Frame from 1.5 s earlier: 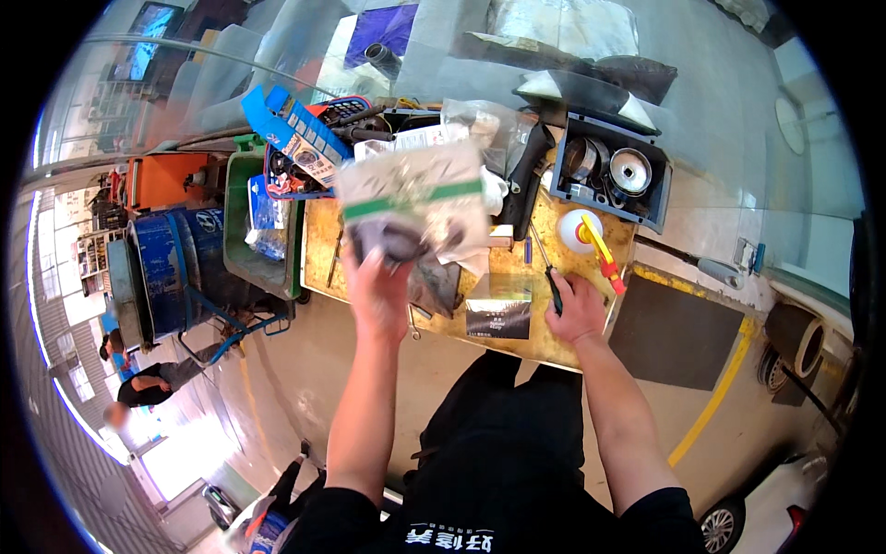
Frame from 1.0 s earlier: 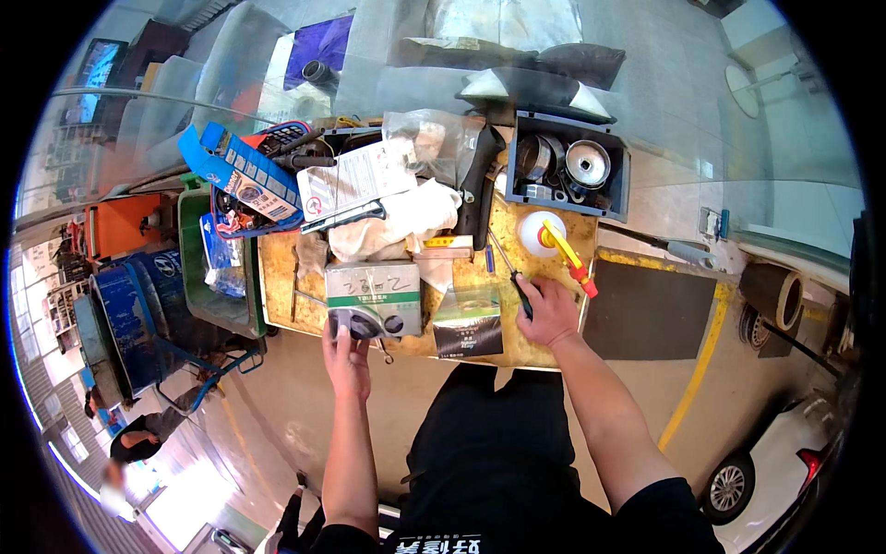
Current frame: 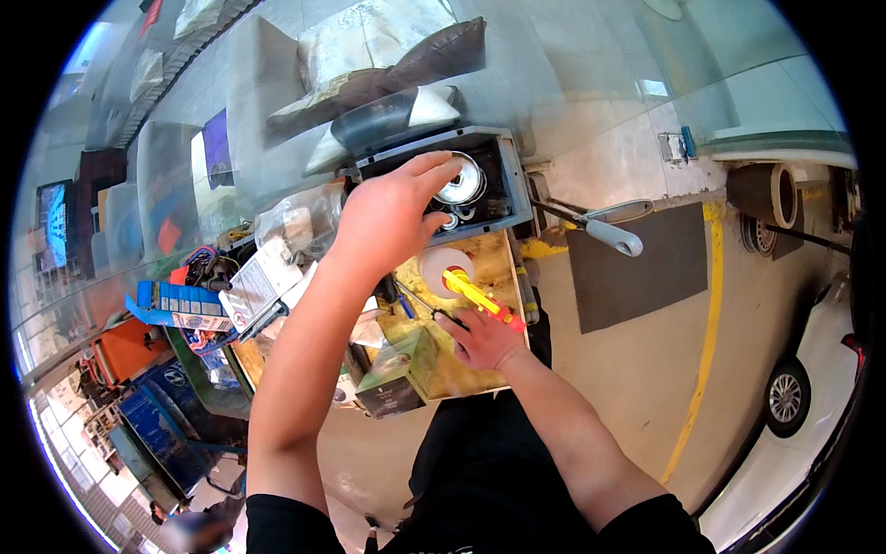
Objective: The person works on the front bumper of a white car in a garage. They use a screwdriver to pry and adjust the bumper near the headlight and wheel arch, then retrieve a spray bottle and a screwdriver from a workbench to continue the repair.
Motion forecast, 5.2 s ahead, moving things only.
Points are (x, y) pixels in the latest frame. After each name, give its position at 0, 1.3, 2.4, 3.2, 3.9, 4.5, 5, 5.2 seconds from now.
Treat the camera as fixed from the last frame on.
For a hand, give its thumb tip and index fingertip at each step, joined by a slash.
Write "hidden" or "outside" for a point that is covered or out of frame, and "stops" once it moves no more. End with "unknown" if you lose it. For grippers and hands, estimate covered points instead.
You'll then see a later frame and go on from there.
green-handled screwdriver: (440, 314) (448, 319) (447, 318) (449, 321) (454, 318) (462, 307) stops
bunch of plastic packets and white cloth: (284, 256) (284, 256) (284, 256) (284, 256) (284, 278) (295, 273) (299, 263) (307, 261)
left hand: (441, 223)/(460, 170) (439, 190)/(458, 146) (388, 221)/(422, 185) (290, 191)/(286, 172) (313, 293)/(307, 267) (319, 297)/(317, 270) (325, 294)/(310, 254) (327, 299)/(313, 257)
right hand: (459, 343)/(439, 317) (460, 346)/(440, 317) (460, 343)/(441, 318) (463, 340)/(451, 318) (469, 334)/(449, 311) (481, 328)/(457, 302) stops

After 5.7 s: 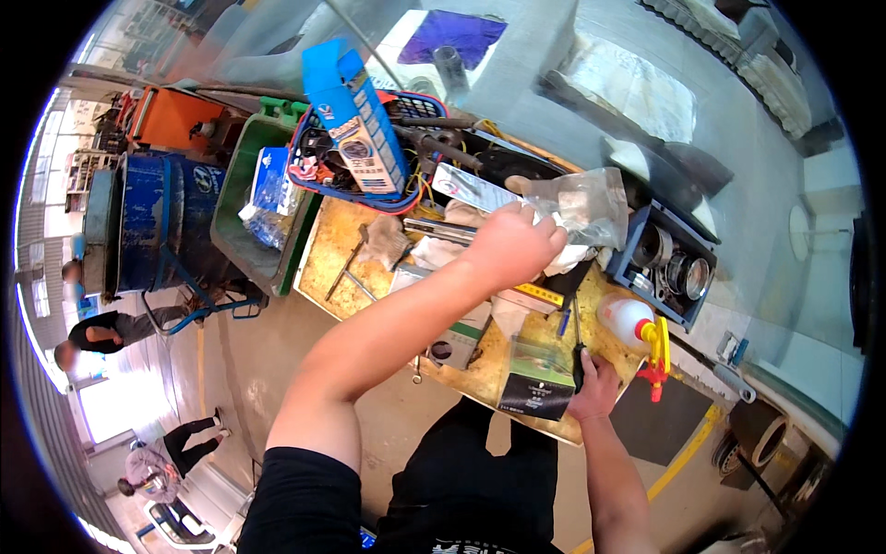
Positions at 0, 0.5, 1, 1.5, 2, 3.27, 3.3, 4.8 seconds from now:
green-handled screwdriver: (577, 357) (576, 359) (575, 359) (578, 360) (578, 366) (593, 326) (590, 310) (570, 242)
bunch of plastic packets and white cloth: (540, 215) (522, 297) (517, 285) (488, 282) stops
black-backed car mirror glass: hidden (525, 187) (525, 187) (538, 191) (479, 246) (411, 243) stops
small blue tube: hidden (475, 214) (475, 214) (475, 214) (475, 214) (475, 214) (475, 214) (500, 196)
left hand: (541, 246)/(546, 238) (501, 323)/(515, 314) (509, 303)/(525, 274) (518, 193)/(532, 168) (453, 282)/(478, 260) (366, 262)/(389, 230) (365, 263)/(388, 232) (314, 272)/(312, 272)
right hand: (572, 378)/(584, 350) (571, 377)/(582, 349) (570, 377)/(580, 348) (575, 381)/(584, 352) (575, 383)/(583, 353) (591, 359)/(614, 333) (589, 341)/(610, 315) (565, 251)/(576, 237)

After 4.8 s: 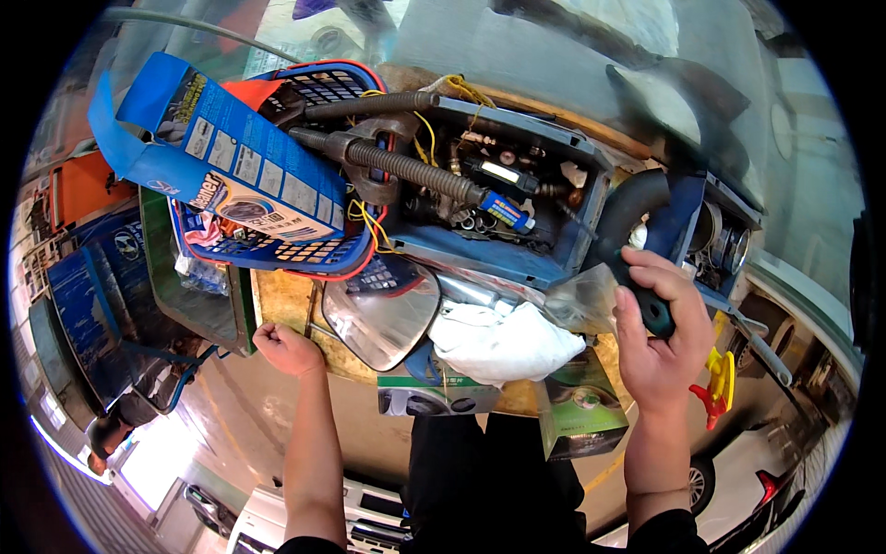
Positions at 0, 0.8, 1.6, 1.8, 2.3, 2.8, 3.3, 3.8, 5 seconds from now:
green-handled screwdriver: (630, 280) (620, 283) (612, 293) (558, 288) (620, 269) (548, 254) (511, 231) (622, 314) (577, 283)
small blue tube: (507, 211) (555, 197) (529, 211) (529, 211) (518, 217) (512, 216) (504, 232) stops
right hand: (622, 291)/(641, 275) (613, 297)/(631, 285) (608, 301)/(623, 285) (566, 318)/(581, 293) (627, 295)/(645, 279) (566, 282)/(571, 267) (538, 257)/(542, 237) (598, 312)/(611, 302) (564, 265)/(562, 260)

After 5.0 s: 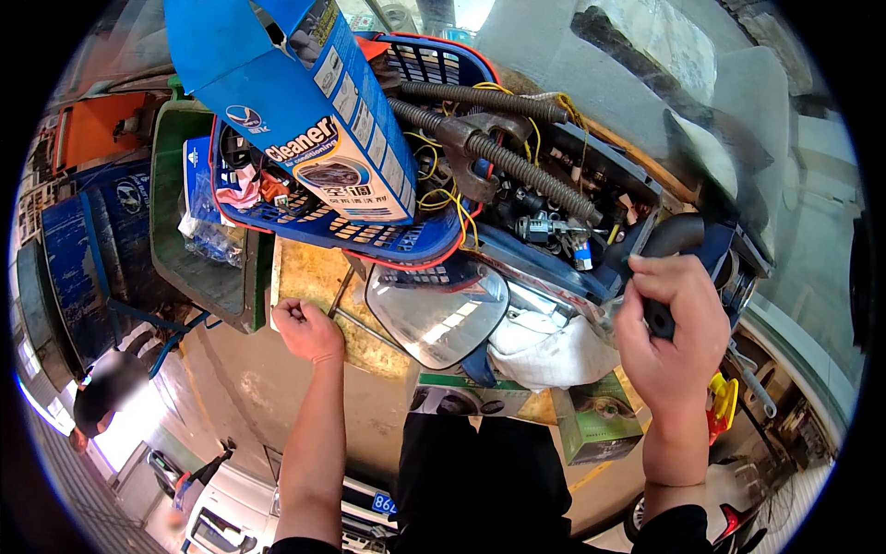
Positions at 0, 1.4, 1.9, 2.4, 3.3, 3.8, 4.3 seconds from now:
green-handled screwdriver: (651, 305) (354, 459) (353, 483) (421, 518) (456, 522) (413, 534) (421, 533)
left hand: (305, 304)/(300, 303) (350, 440)/(353, 443) (347, 472)/(349, 473) (406, 514)/(409, 514) (442, 521)/(444, 519) (394, 525)/(391, 509) (415, 534)/(423, 525)
right hand: (639, 288)/(645, 285) (482, 286)/(516, 220) (440, 267)/(493, 198) (464, 203)/(513, 167) (478, 235)/(495, 185) (546, 471)/(542, 331) outside

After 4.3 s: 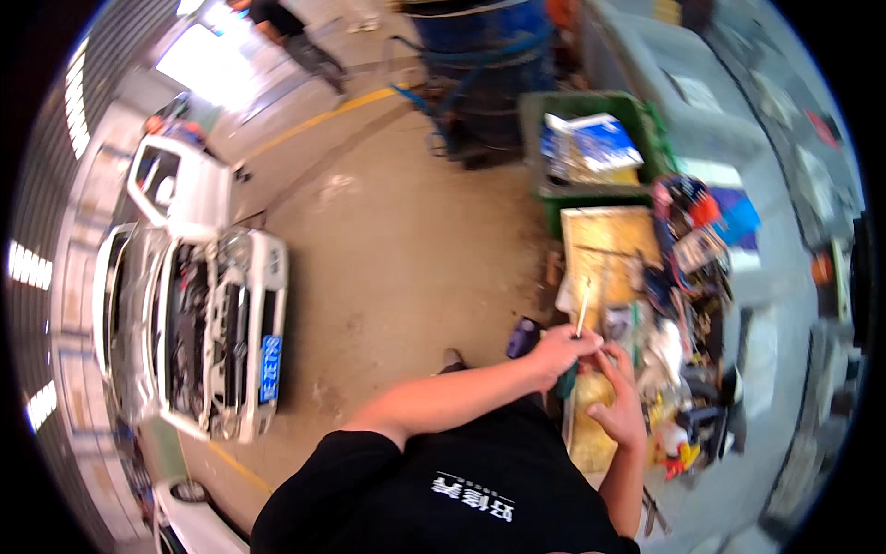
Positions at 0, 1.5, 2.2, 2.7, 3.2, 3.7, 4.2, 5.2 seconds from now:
green-handled screwdriver: (574, 349) (285, 221) (269, 162) (257, 129) (248, 127) (235, 140) (228, 158) (268, 222)
left hand: (598, 338)/(595, 342) (267, 240)/(272, 240) (258, 188)/(262, 185) (247, 147)/(251, 147) (236, 148)/(238, 148) (221, 156)/(223, 156) (218, 168)/(219, 169) (258, 223)/(265, 230)
right hand: (580, 411)/(598, 349) (281, 216)/(283, 212) (268, 154)/(266, 151) (252, 124)/(254, 121) (249, 120)/(252, 121) (241, 136)/(240, 141) (235, 157)/(236, 160) (267, 221)/(268, 223)

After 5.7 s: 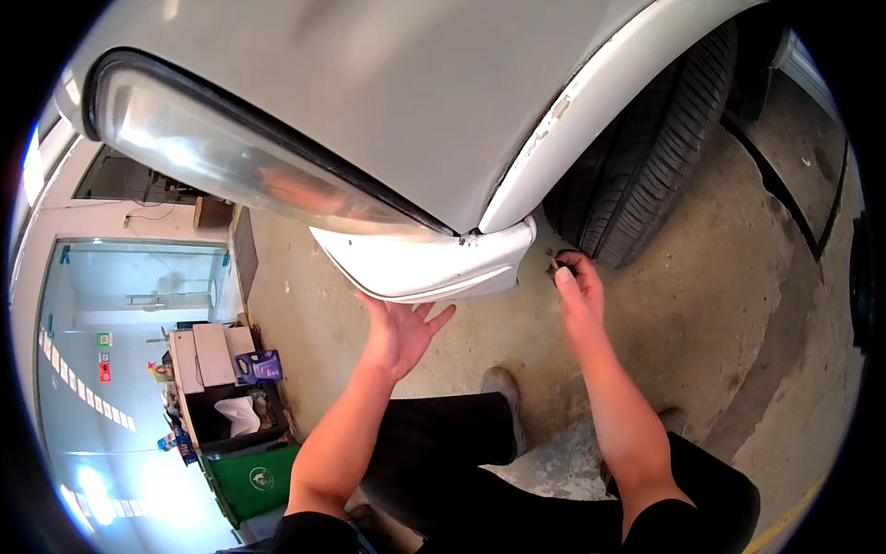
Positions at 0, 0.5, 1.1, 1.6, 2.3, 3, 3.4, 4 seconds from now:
green-handled screwdriver: (559, 266) (536, 253) (539, 251) (555, 269) (549, 292) (582, 291) (580, 292) (587, 289)
white car front bumper: (422, 266) (418, 262) (416, 271) (420, 249) (447, 213) (466, 207) (469, 203) (473, 203)
left hand: (355, 289)/(411, 263) (403, 302)/(400, 263) (405, 306)/(401, 256) (336, 279)/(384, 259) (413, 246)/(460, 228) stops
right hand: (559, 269)/(555, 260) (543, 254)/(537, 245) (544, 255)/(538, 243) (558, 275)/(545, 253) (521, 304)/(531, 260) (558, 301)/(568, 285) (558, 300)/(569, 282) (566, 295)/(574, 280)

